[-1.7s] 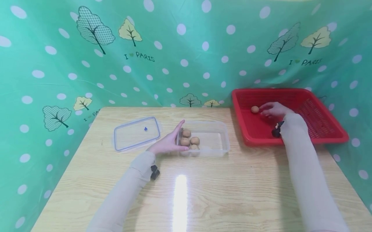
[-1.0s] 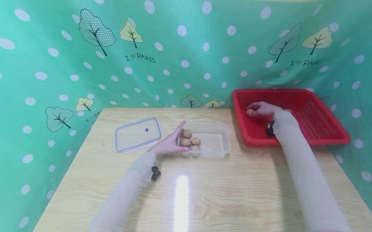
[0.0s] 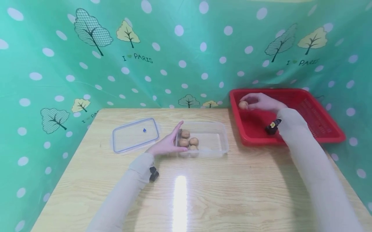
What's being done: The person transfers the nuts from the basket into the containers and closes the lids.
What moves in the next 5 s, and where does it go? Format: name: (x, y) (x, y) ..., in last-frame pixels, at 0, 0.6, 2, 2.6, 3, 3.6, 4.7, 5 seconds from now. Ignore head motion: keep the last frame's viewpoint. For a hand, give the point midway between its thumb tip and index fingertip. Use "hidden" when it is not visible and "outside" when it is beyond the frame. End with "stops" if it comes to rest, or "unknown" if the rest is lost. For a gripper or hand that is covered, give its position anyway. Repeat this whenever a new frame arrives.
walnut: (243, 105) (240, 105) (210, 127) (199, 132) (195, 134) stops
right hand: (243, 106) (240, 105) (208, 127) (197, 132) (193, 134) (194, 134) (206, 128) (213, 121)

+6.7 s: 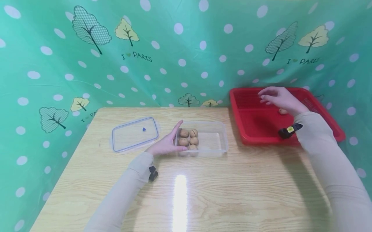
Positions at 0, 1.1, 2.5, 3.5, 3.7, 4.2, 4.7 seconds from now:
walnut: (283, 111) (283, 111) (277, 111) (268, 112) (266, 110) (260, 107) (253, 104)
right hand: (260, 97) (279, 102) (279, 113) (268, 112) (266, 110) (260, 108) (252, 105)

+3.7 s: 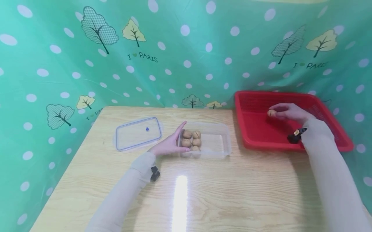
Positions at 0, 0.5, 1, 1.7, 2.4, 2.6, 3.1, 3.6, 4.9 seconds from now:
walnut: (271, 113) (265, 111) (258, 107) (239, 118) (221, 132) (215, 136) (205, 147) (200, 149) (199, 150)
right hand: (271, 113) (264, 111) (257, 108) (238, 119) (218, 132) (213, 137) (203, 148) (198, 152) (180, 136)

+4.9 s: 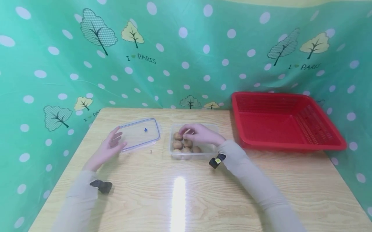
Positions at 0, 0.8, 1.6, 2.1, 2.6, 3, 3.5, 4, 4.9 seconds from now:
clear lid with blue rim: (137, 135) (137, 134) (132, 134) (136, 131) (136, 129) (150, 126) (174, 127) (189, 134) (195, 138)
left hand: (119, 135) (115, 138) (107, 136) (108, 132) (106, 130) (120, 127) (146, 126) (161, 130) (169, 135)
right hand: (179, 136) (159, 127) (158, 123) (156, 120) (155, 122) (169, 120) (194, 122) (209, 129) (216, 136)

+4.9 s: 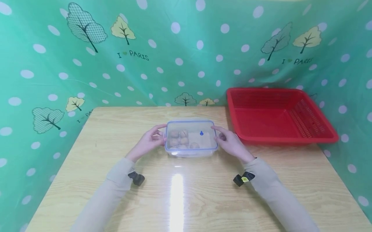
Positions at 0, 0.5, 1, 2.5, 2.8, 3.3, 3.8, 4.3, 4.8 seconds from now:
left hand: (164, 134) (162, 130) (162, 127) (162, 132) (162, 131) (162, 131) (170, 122) (178, 120) (180, 122)
right hand: (211, 133) (212, 130) (211, 127) (210, 128) (209, 128) (210, 129) (206, 124) (191, 119) (190, 121)

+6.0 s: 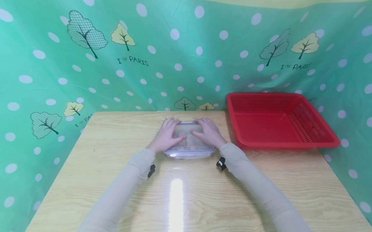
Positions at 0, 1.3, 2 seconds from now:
left hand: (181, 128) (180, 140) unknown
right hand: (189, 126) (191, 143) (192, 143)

